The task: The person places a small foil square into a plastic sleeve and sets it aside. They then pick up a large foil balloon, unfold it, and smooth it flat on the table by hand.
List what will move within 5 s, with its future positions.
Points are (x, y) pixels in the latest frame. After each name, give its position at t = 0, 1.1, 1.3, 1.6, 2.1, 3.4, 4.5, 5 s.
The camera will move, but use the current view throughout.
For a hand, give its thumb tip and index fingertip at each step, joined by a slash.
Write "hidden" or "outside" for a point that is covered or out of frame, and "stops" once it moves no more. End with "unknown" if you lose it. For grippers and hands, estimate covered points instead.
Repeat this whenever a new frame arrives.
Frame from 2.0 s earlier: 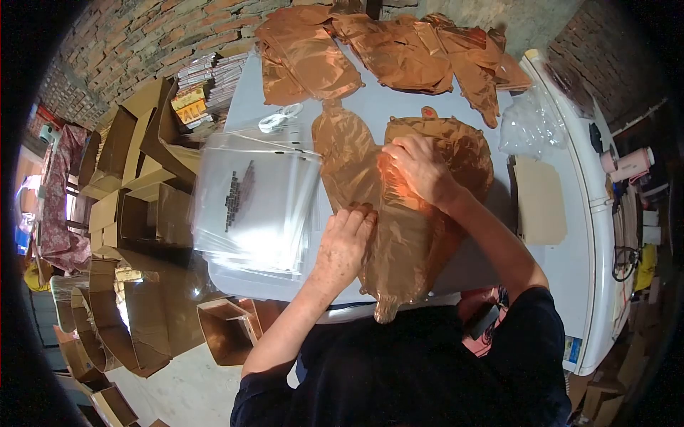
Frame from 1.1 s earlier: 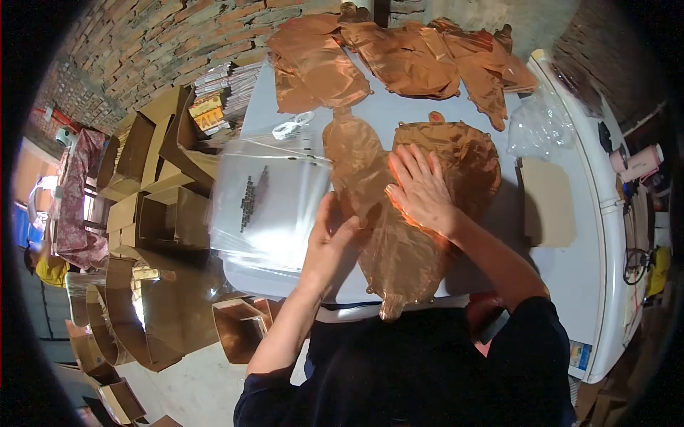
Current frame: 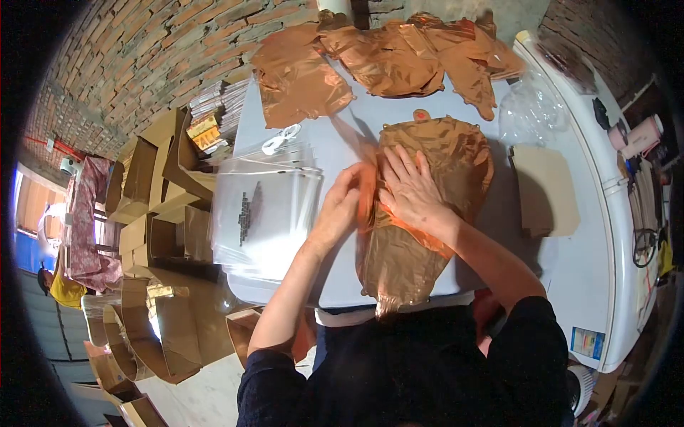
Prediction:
left hand: (358, 187)/(364, 169) (344, 151)/(366, 148) (337, 140)/(362, 138) (332, 144)/(359, 145) (379, 172)/(379, 147) (363, 238)/(350, 219) (403, 246)/(394, 213) (401, 239)/(396, 215)
right hand: (382, 193)/(385, 159) (377, 196)/(389, 154) (373, 199)/(390, 150) (372, 200)/(393, 149) (376, 192)/(397, 145) (383, 192)/(391, 154) (396, 180)/(394, 150) (401, 176)/(398, 147)

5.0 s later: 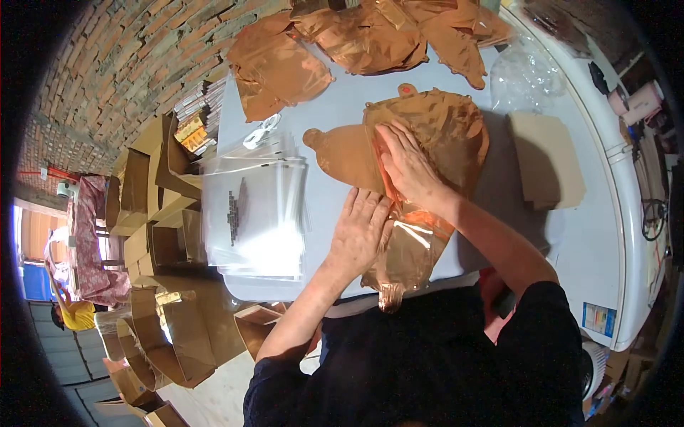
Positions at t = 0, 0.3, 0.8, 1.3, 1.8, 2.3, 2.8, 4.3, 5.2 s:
left hand: (393, 223)/(386, 198) (398, 227)/(392, 198) (398, 227)/(395, 198) (397, 227)/(395, 199) (396, 228)/(397, 191) (393, 227)/(388, 190) (381, 196)/(379, 163) (397, 149)/(396, 117) (407, 158)/(402, 125)
right hand: (387, 155)/(381, 125) (383, 157)/(381, 127) (370, 166)/(373, 122) (371, 174)/(351, 136) (451, 112)/(465, 84) (386, 170)/(372, 150) (386, 170)/(373, 151) (378, 265)/(360, 231) (374, 313)/(351, 271)

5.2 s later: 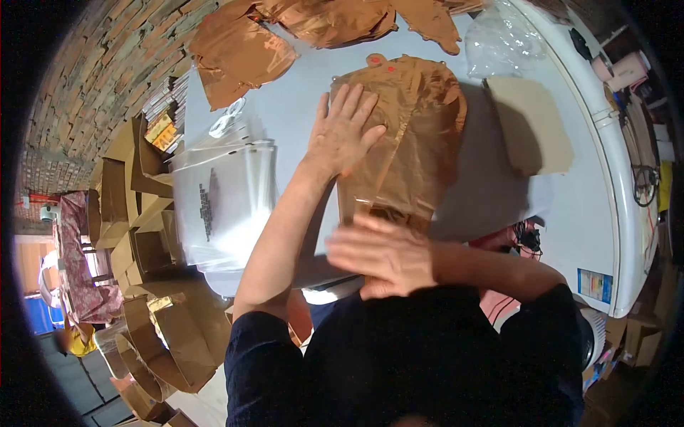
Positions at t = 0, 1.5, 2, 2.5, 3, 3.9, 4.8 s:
left hand: (381, 128)/(373, 94) (381, 131)/(369, 100) (381, 130)/(367, 103) (383, 130)/(370, 102) (384, 131)/(374, 99) (370, 107)/(342, 65) (386, 132)/(373, 96)
right hand: (360, 297)/(332, 254) (373, 54)/(380, 68) (419, 87)/(418, 74) (397, 98)/(398, 72) (387, 104)/(388, 73) (387, 106)/(387, 78) (390, 75)/(386, 54)

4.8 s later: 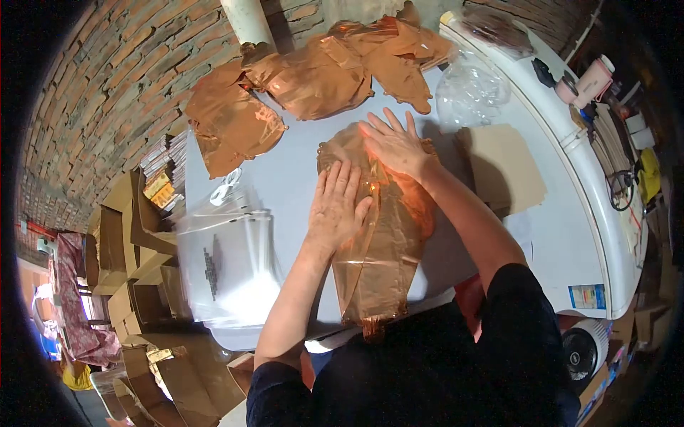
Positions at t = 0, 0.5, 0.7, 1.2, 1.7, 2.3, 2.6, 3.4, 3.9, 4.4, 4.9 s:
large copper foil balloon: (375, 222) (375, 224) (375, 226) (374, 226) (374, 223) (376, 224) (378, 223) (367, 231) stops
left hand: (368, 198)/(355, 166) (370, 200)/(359, 165) (371, 200)/(362, 165) (371, 201)/(366, 167) (371, 202)/(368, 172) stops
right hand: (369, 142)/(365, 122) (392, 168)/(388, 149) (390, 183)/(388, 165) (377, 196)/(383, 168) (376, 186)/(378, 163) (375, 142)/(380, 125) (412, 146)/(420, 139) (390, 162)/(390, 145) (392, 214)/(387, 183) (382, 213)/(376, 182) (374, 212)/(374, 176)

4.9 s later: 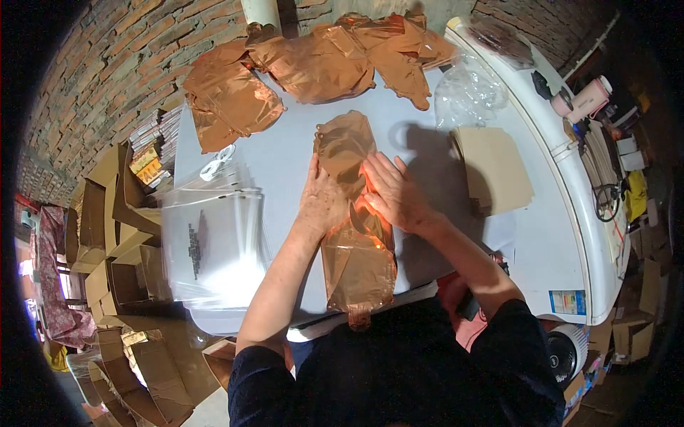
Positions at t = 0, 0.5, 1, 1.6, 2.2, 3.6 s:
left hand: (358, 192)/(359, 159) (352, 188)/(354, 157) (328, 156)/(312, 128) (355, 188)/(355, 157) (353, 189)/(356, 159) (355, 190)/(356, 163)
right hand: (367, 198)/(370, 163) (365, 201)/(362, 169) (364, 201)/(362, 175) (368, 199)/(365, 166) (388, 219)/(378, 189) (365, 196)/(365, 166)

